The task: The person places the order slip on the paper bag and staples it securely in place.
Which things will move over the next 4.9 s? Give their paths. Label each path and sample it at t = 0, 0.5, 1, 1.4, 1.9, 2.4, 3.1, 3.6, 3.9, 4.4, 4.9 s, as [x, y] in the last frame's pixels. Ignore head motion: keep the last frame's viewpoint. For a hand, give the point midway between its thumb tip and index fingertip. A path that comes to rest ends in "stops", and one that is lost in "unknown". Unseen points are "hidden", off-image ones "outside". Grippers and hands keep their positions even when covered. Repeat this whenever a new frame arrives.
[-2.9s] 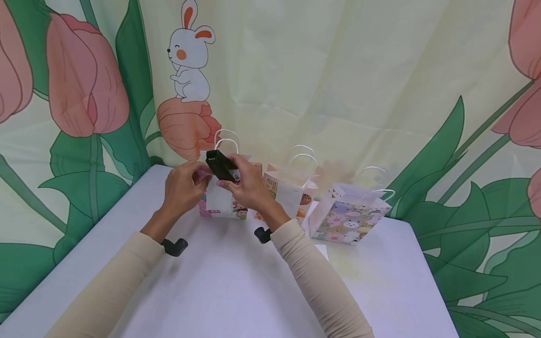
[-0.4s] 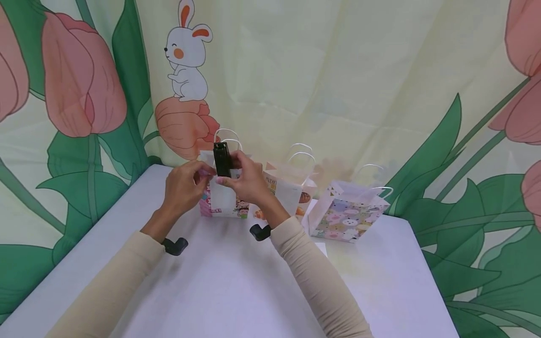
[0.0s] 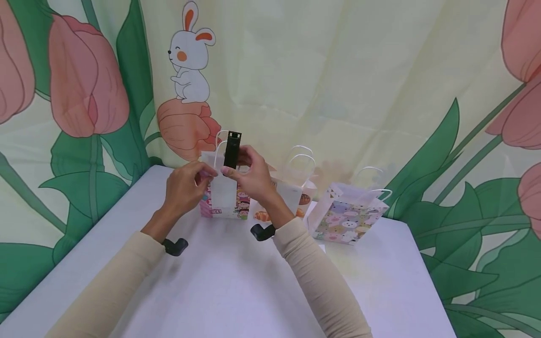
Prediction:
black stapler: [232, 151] [242, 164] [261, 197] [272, 225] [282, 254] [282, 271] stops
left hand: [215, 176] [212, 175] [213, 175] [212, 176] [212, 175] [212, 175] [211, 172] [232, 177] [268, 188] [312, 206] [323, 205]
right hand: [228, 159] [241, 171] [262, 203] [273, 228] [284, 258] [283, 274] [286, 272] [305, 263] [318, 260] [327, 261] [312, 267]

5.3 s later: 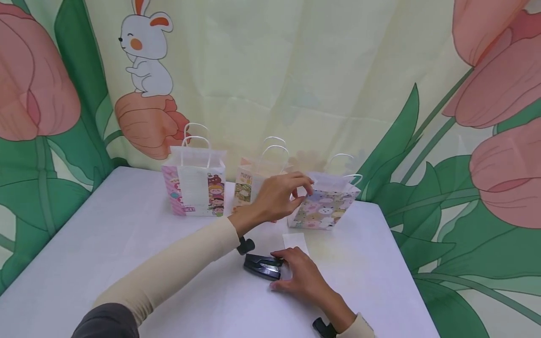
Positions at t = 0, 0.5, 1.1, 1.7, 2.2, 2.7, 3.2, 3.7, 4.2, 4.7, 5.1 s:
black stapler: [264, 267] [277, 267] [321, 259] [345, 262] stops
white order slip: [297, 247] [297, 247] [297, 247] [297, 247] [297, 247] [297, 247] [307, 250] [309, 254] [307, 255] [302, 244] [306, 225]
left hand: [311, 197] [319, 198] [321, 196] [319, 192] stops
right hand: [273, 271] [286, 271] [330, 263] [354, 268] [328, 254] [301, 249] [301, 252] [300, 252] [301, 252] [305, 243] [315, 234]

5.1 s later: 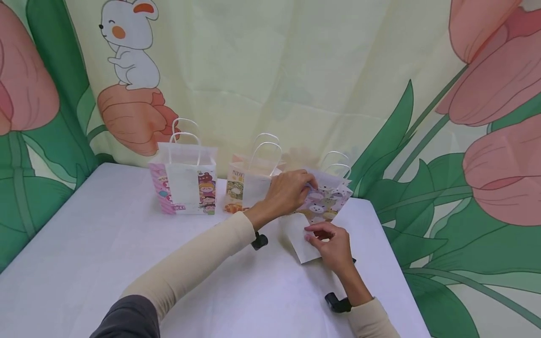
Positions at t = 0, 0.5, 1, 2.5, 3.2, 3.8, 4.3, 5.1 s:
black stapler: [339, 260] [339, 260] [339, 260] [339, 260] [338, 260] [338, 249] [348, 224] [347, 198]
white order slip: [302, 238] [319, 220] [320, 215] [317, 205] stops
right hand: [309, 232] [332, 215] [335, 209] [337, 241] [339, 266] [340, 252] [345, 227] [346, 196]

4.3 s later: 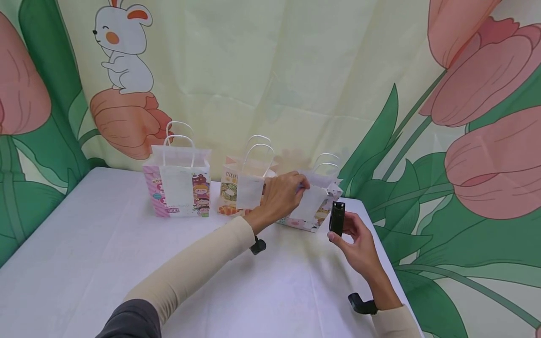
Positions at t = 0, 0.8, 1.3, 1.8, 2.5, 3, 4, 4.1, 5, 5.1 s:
black stapler: [337, 220] [337, 195] [334, 188] [328, 187] [325, 185] [324, 184] [321, 189] [324, 187] stops
right hand: [336, 224] [336, 195] [331, 188] [326, 188] [322, 189] [321, 188] [317, 191] [319, 191] stops

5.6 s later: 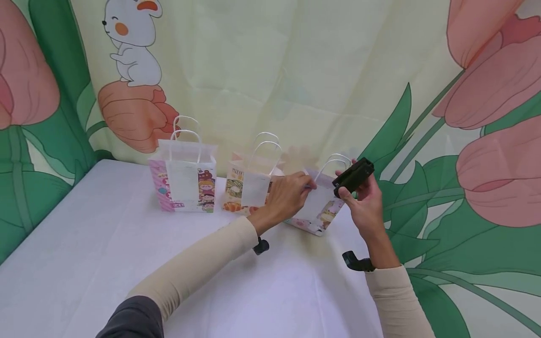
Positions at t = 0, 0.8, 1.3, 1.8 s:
black stapler: [353, 177] [340, 214] [312, 242] [288, 254]
right hand: [349, 174] [340, 216] [311, 243] [287, 256]

